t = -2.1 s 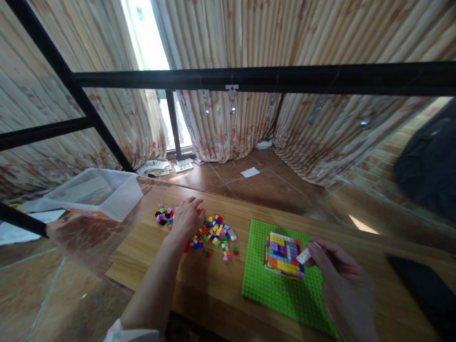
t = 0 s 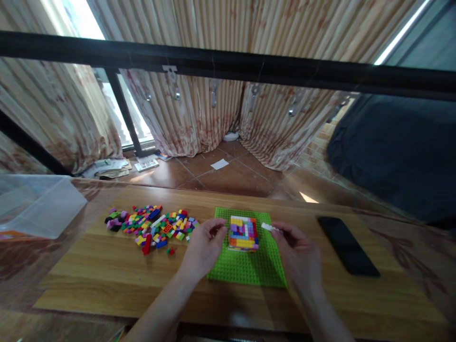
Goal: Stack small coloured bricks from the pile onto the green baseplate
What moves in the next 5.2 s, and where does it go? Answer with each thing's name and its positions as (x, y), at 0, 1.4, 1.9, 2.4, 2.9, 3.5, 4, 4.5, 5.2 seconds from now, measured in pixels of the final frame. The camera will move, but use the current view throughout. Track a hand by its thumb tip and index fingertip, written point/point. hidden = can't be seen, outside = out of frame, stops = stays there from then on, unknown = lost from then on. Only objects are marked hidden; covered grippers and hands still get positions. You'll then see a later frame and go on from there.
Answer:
long white brick: (269, 227) hidden (185, 250) stops
small green brick: hidden hidden (188, 228) (236, 218) (248, 222) hidden hidden hidden hidden
left hand: (227, 229)/(230, 225) (149, 210)/(152, 205) (182, 211)/(190, 214) (210, 219)/(213, 218) (229, 226)/(228, 223) (237, 233)/(235, 225) stops
right hand: (272, 229)/(272, 226) (173, 256)/(167, 258) (190, 232)/(184, 227) (237, 221)/(234, 217) (251, 223)/(247, 221) (247, 223)/(241, 223) (254, 219)/(255, 214) (244, 220)/(245, 216) (242, 221)/(244, 215)

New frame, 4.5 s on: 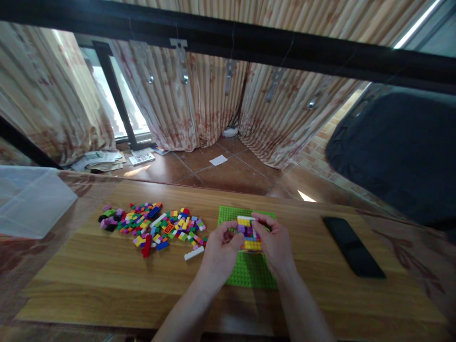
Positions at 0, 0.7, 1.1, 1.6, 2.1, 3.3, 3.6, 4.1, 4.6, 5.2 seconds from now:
small red brick: hidden hidden (218, 234) (227, 231) (261, 220) (253, 226) (253, 227) (252, 226) hidden hidden
left hand: (244, 235)/(242, 226) (245, 235)/(243, 226) (220, 212)/(227, 214) (216, 208)/(234, 209) (232, 219)/(233, 219) (243, 230)/(242, 226) (243, 230)/(242, 226) (242, 231)/(242, 227) (191, 215)/(193, 205) (185, 210)/(192, 208)
right hand: (252, 220)/(251, 215) (250, 221)/(251, 215) (267, 213)/(267, 209) (229, 235)/(223, 233) (264, 220)/(259, 220) (255, 224)/(252, 223) (254, 223)/(252, 223) (252, 222)/(251, 224) (263, 219)/(263, 219) (263, 218)/(262, 217)

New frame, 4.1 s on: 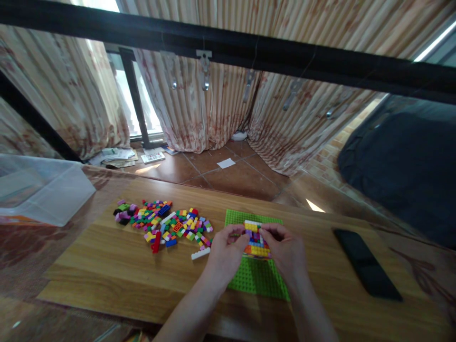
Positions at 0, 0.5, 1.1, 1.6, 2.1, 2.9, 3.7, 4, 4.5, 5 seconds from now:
small pale lilac brick: hidden hidden hidden (249, 236) (248, 233) (248, 236) (264, 228) (260, 228) (263, 226) (264, 226)
small blue brick: hidden hidden hidden (244, 228) (245, 228) (243, 228) (234, 229) stops
left hand: (250, 235)/(250, 231) (199, 215)/(201, 206) (194, 210)/(200, 208) (246, 226)/(242, 223) (247, 228)/(241, 224) (248, 232)/(243, 225) (232, 226)/(235, 221) (234, 227)/(236, 222) stops
right hand: (260, 227)/(259, 229) (272, 225)/(271, 225) (272, 224)/(270, 223) (243, 238)/(243, 226) (246, 236)/(243, 227) (249, 239)/(245, 237) (270, 228)/(263, 226) (266, 228)/(260, 226) (268, 227)/(264, 224) (266, 225)/(263, 223)

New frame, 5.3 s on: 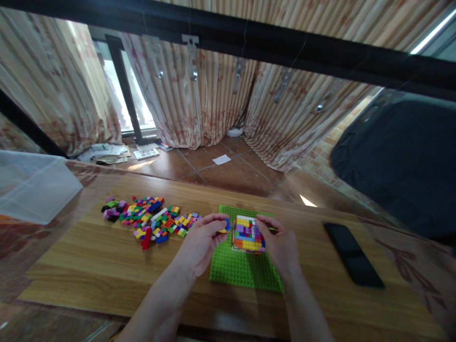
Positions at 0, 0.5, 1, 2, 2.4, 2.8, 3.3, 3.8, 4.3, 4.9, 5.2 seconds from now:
small blue brick: (228, 224) (228, 225) (228, 225) (230, 225) (236, 225) (273, 219) (258, 223) (259, 221) (257, 221) stops
left hand: (228, 224)/(229, 219) (229, 224)/(229, 219) (231, 224)/(230, 219) (230, 225)/(231, 220) (237, 228)/(235, 221) (234, 225)/(234, 222) stops
right hand: (257, 220)/(255, 217) (255, 218)/(253, 217) (254, 218)/(253, 217) (249, 227)/(244, 223) (237, 231)/(234, 225) (275, 221)/(273, 218) (263, 224)/(259, 223) (259, 223)/(259, 217) (260, 215)/(256, 215) (256, 217)/(254, 219) (257, 216)/(253, 218)

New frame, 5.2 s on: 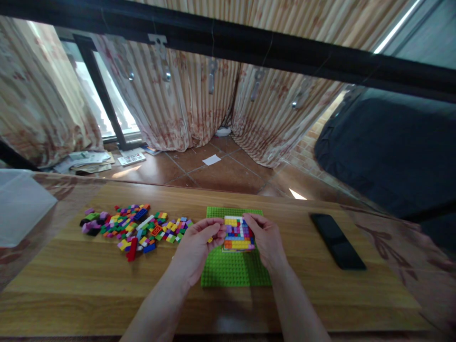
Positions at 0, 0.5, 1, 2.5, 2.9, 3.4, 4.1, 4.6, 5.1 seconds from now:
small red brick: hidden (219, 230) (217, 230) (224, 223) (256, 215) (247, 223) (254, 227) (244, 220) (245, 219)
left hand: (223, 224)/(223, 223) (207, 210)/(224, 217) (202, 208)/(223, 214) (228, 227)/(225, 228) stops
right hand: (245, 215)/(242, 217) (243, 221)/(238, 218) (219, 233)/(214, 231) (226, 228)/(222, 222) (254, 220)/(250, 214) (250, 226)/(243, 221) (254, 225)/(249, 226) (247, 224)/(240, 225) (244, 225)/(240, 228)

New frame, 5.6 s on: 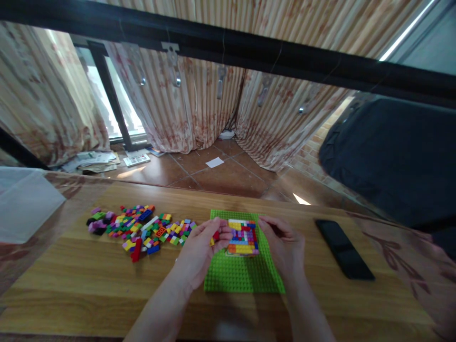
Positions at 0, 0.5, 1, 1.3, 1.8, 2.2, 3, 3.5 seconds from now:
small red brick: (217, 236) (223, 233) (263, 219) (265, 227) (254, 229) stops
left hand: (221, 219)/(228, 225) (214, 215)/(232, 220) (214, 218)/(223, 219) (221, 225)/(224, 223) (226, 227)/(225, 223) stops
right hand: (260, 223)/(256, 222) (228, 237)/(221, 230) (259, 224)/(259, 219) (263, 230)/(261, 224) (254, 232)/(250, 226) (251, 233)/(249, 226) (259, 225)/(257, 223) (252, 224)/(250, 223)

